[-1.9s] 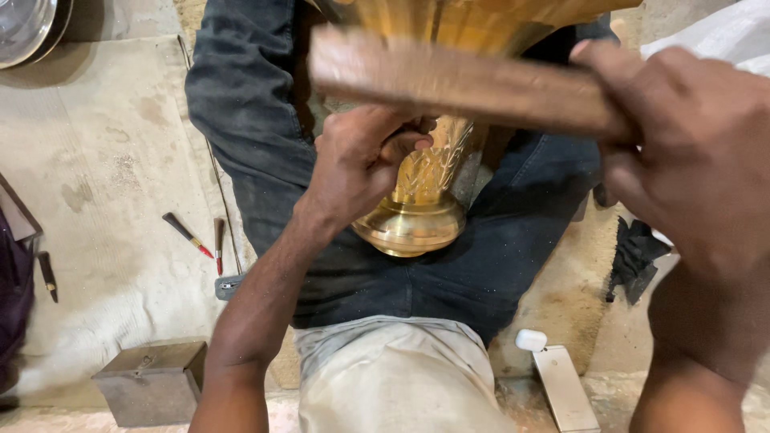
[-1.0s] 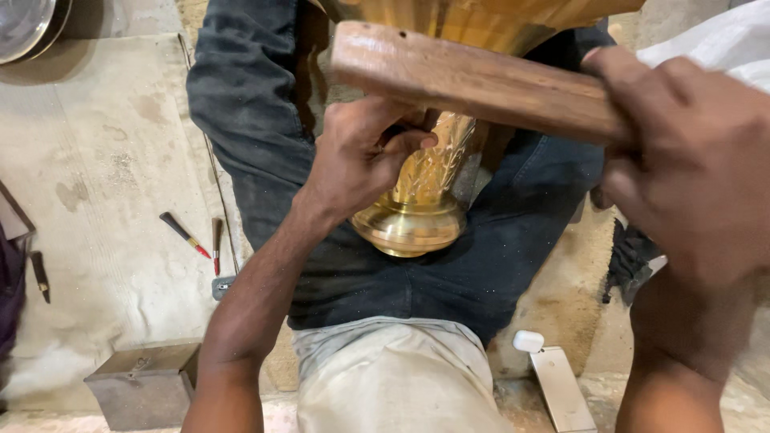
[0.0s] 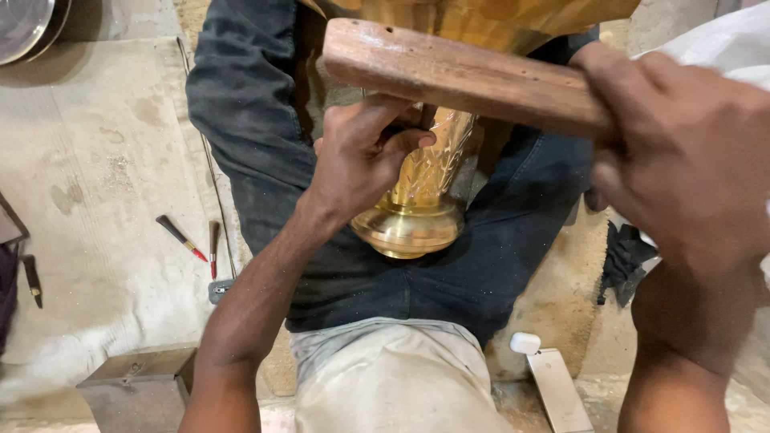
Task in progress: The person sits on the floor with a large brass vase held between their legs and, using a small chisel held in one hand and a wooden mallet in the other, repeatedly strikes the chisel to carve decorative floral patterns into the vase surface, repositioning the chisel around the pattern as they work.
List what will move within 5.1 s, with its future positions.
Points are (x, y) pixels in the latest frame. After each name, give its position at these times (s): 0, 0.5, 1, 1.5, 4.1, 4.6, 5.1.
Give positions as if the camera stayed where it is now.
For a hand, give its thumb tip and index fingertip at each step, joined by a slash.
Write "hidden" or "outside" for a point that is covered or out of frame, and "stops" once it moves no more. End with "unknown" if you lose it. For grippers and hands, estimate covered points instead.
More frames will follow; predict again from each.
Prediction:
wooden mallet: (481, 82) (490, 83) (500, 63) (558, 53) hidden outside (682, 69)
small steel chisel: (427, 118) (425, 120) (423, 110) (424, 106) hidden hidden (290, 127)
large brass vase: (438, 130) (438, 130) (438, 130) (438, 130) (431, 81) (421, 90) (422, 100)
left hand: (427, 131)/(429, 93) (424, 125)/(428, 104) (420, 124)/(428, 96) (424, 123)/(430, 93) (393, 160)/(398, 129) (387, 163)/(391, 134) (312, 139)/(315, 139)
right hand: (604, 131)/(590, 63) (590, 122)/(584, 67) (596, 119)/(601, 65) (597, 117)/(596, 71) unknown

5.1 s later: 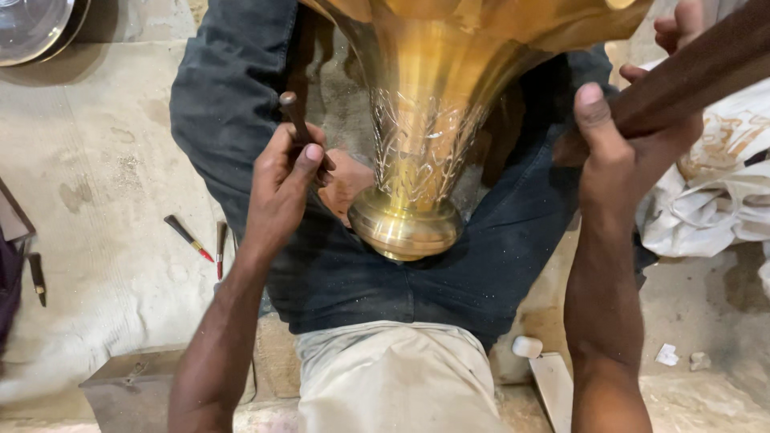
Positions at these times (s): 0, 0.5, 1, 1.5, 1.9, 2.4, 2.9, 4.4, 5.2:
wooden mallet: (686, 82) (630, 45) (649, 35) (658, 54) (649, 40) (671, 51) (678, 78) (641, 51) (539, 76)
small steel chisel: (301, 130) (332, 149) (330, 141) (318, 148) (335, 148) (332, 139) (302, 144) (328, 155) (434, 134)
left hand: (322, 142)/(324, 142) (347, 167)/(355, 155) (342, 157)/(352, 153) (335, 164)/(342, 157) (347, 160)/(357, 152) (342, 157)/(350, 150) (327, 162)/(320, 140) (342, 164)/(339, 148) (430, 154)/(443, 117)
right hand: (592, 91)/(670, 43) (575, 47)/(634, 6) (565, 56)/(606, 16) (574, 84)/outside (569, 69)/outside (565, 102)/(648, 20) (562, 122)/(624, 58) (545, 92)/(614, 39) (527, 156)/(591, 113)

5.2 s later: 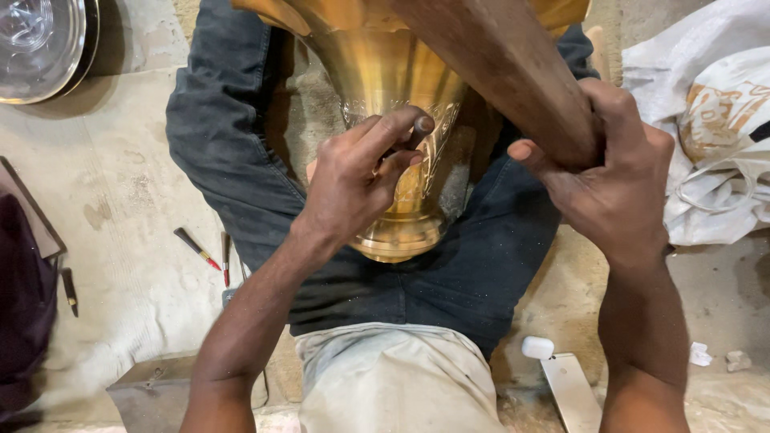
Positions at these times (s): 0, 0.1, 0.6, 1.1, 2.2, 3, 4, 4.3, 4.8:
wooden mallet: (511, 66) (505, 68) (459, 82) (463, 104) (554, 65) (479, 88) (461, 105) (466, 103) (497, 64)
small steel chisel: (417, 133) (416, 134) (416, 132) (414, 136) (415, 129) (412, 128) (404, 133) (404, 135) (405, 123)
left hand: (416, 154)/(424, 116) (412, 153)/(420, 112) (393, 149)/(420, 112) (409, 145)/(417, 108) (400, 143)/(419, 107) (402, 145)/(406, 124) (398, 142)/(401, 123) (404, 142)/(402, 125) (400, 139)/(404, 115)
right hand: (509, 149)/(569, 98) (511, 142)/(560, 93) (543, 120)/(544, 83) (563, 130)/(552, 101) (554, 121)/(570, 83) (564, 135)/(557, 92) (549, 139)/(553, 101) (560, 138)/(559, 93) (551, 142)/(555, 99)

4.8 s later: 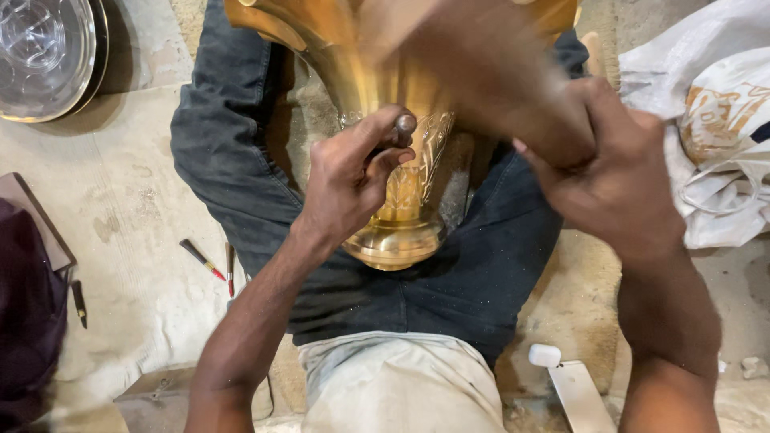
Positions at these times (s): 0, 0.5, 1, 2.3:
wooden mallet: (493, 72) (454, 97) (465, 109) (470, 103)
right hand: (551, 147)/(552, 105) (550, 146)/(553, 102) (570, 133)/(565, 108) (573, 141)/(562, 102)

